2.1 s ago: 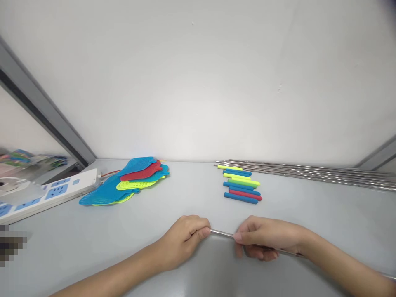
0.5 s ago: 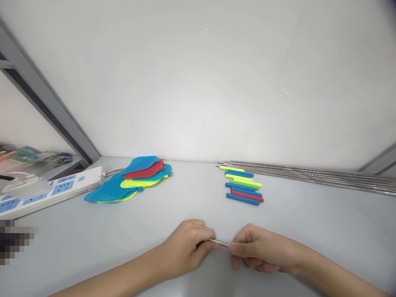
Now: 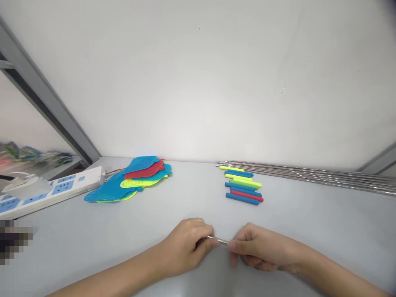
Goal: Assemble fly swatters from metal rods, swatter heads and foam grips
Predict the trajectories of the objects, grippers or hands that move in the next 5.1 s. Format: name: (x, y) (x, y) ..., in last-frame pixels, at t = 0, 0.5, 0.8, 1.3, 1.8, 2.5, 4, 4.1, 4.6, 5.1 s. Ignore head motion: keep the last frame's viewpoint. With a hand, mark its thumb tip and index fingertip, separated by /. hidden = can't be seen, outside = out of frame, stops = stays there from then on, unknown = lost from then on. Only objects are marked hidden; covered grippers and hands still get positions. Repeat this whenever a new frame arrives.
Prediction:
telescopic metal rod: (222, 242) (223, 242) (224, 240) (227, 235) (227, 236) (224, 239) (224, 246) (225, 246) (225, 246) (226, 242)
left hand: (217, 240)/(203, 251) (219, 243)/(210, 249) (217, 238)/(214, 249) (214, 229)/(208, 243) (215, 231)/(212, 242) (217, 237)/(213, 247) (224, 248)/(224, 260) (223, 248)/(229, 251) (222, 250)/(234, 246) (220, 245)/(226, 243)
right hand: (232, 242)/(237, 268) (233, 242)/(235, 269) (233, 240)/(234, 266) (237, 238)/(237, 256) (238, 237)/(238, 256) (234, 240)/(239, 262) (232, 247)/(234, 270) (231, 245)/(233, 270) (232, 243)/(233, 269) (234, 241)/(234, 266)

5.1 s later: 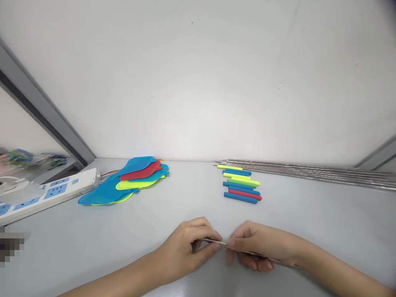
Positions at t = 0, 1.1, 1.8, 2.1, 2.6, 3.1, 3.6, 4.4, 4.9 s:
telescopic metal rod: (223, 243) (224, 244) (225, 241) (226, 241) (226, 241) (223, 247) (220, 254) (221, 251) (222, 250)
left hand: (217, 247)/(224, 244) (218, 247)/(218, 245) (214, 233)/(208, 247) (214, 234)/(208, 247) (212, 237)/(209, 246) (212, 245)/(208, 256) (212, 255)/(211, 264) (217, 251)/(225, 258) (216, 254)/(229, 252)
right hand: (231, 242)/(232, 267) (233, 247)/(231, 266) (235, 244)/(234, 264) (236, 243)/(234, 263) (235, 244)/(235, 263) (232, 252)/(232, 269) (227, 258)/(226, 275) (228, 254)/(226, 274) (228, 251)/(227, 273)

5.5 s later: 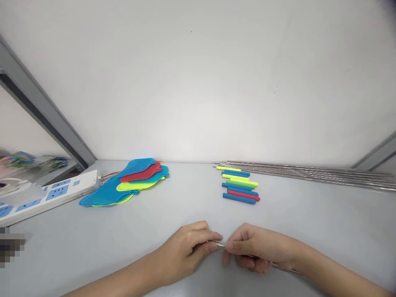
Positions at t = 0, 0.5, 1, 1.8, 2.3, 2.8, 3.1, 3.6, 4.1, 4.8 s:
telescopic metal rod: (222, 245) (221, 246) (220, 249) (221, 252) (220, 245) (219, 246) (219, 254) (220, 256) (222, 252) (228, 249)
left hand: (215, 244)/(227, 242) (212, 239)/(209, 248) (211, 244)/(202, 254) (212, 246)/(207, 260) (213, 240)/(208, 255) (207, 244)/(207, 261) (212, 256)/(213, 272) (218, 259)/(217, 279) (219, 248)/(221, 269) (218, 246)/(218, 263)
right hand: (229, 244)/(227, 268) (230, 246)/(228, 268) (228, 249)/(226, 269) (227, 253)/(227, 272) (229, 244)/(227, 265) (228, 247)/(226, 267) (225, 255)/(225, 276) (226, 258)/(224, 281) (229, 249)/(226, 272) (231, 244)/(226, 266)

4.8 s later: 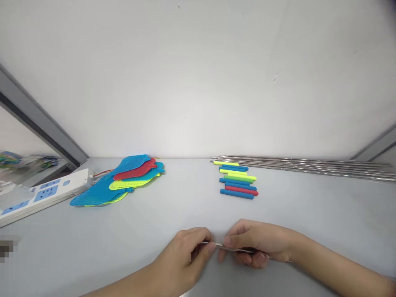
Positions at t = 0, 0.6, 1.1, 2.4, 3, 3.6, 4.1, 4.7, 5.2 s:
telescopic metal rod: (224, 247) (218, 249) (217, 252) (243, 202) (268, 204) (279, 210) (283, 220) (280, 225) (280, 227)
left hand: (214, 244)/(215, 261) (210, 246)/(210, 265) (208, 252)/(210, 270) (188, 209)/(189, 227) (191, 210)/(192, 227) (206, 236)/(194, 251) (203, 233)/(191, 250) (202, 234)/(189, 250) (201, 233)/(187, 250)
right hand: (227, 242)/(222, 264) (226, 248)/(223, 269) (222, 251)/(221, 273) (267, 183)/(259, 183) (278, 180)/(285, 203) (281, 188)/(285, 206) (293, 192)/(295, 219) (295, 197)/(296, 226) (294, 199)/(294, 228)

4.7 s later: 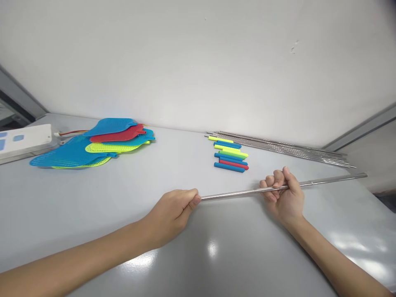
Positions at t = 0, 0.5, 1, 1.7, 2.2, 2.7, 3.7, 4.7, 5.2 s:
telescopic metal rod: (272, 189) (272, 190) (273, 193) (284, 186) (284, 200) (288, 206) (303, 217) (287, 186) (271, 178)
left hand: (198, 198)/(184, 211) (197, 196)/(183, 211) (196, 198)/(182, 211) (203, 202)/(193, 217) (199, 229)/(201, 235) (199, 236)/(198, 247) (205, 240)/(196, 255) (213, 220)/(199, 238) (211, 216)/(198, 235)
right hand: (285, 168)/(283, 191) (284, 170)/(280, 193) (285, 173)/(282, 196) (292, 164)/(290, 188) (286, 178)/(297, 202) (292, 184)/(294, 212) (304, 193)/(304, 229) (309, 165)/(302, 178) (308, 159)/(331, 146)

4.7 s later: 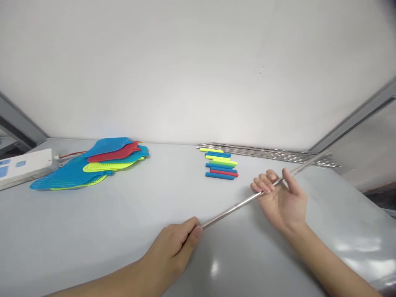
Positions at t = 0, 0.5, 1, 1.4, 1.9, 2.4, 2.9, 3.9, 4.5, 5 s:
telescopic metal rod: (265, 191) (253, 184) (257, 187) (263, 199) (268, 203) (270, 204) (268, 198) (259, 195) (261, 198) (261, 200)
left hand: (202, 229)/(190, 248) (201, 225)/(189, 245) (201, 227)/(191, 245) (199, 234)/(189, 251) (200, 239)/(187, 257) (203, 238)/(189, 256) (205, 231)/(189, 251) (195, 214)/(188, 223) (194, 219)/(185, 230) (194, 218)/(185, 230)
right hand: (283, 169)/(278, 182) (286, 164)/(303, 151) (263, 168)/(265, 181) (263, 178)/(268, 197) (271, 181)/(274, 206) (268, 183)/(273, 208) (265, 178)/(272, 200) (260, 176)/(268, 194) (263, 180)/(272, 201) (264, 184)/(274, 205)

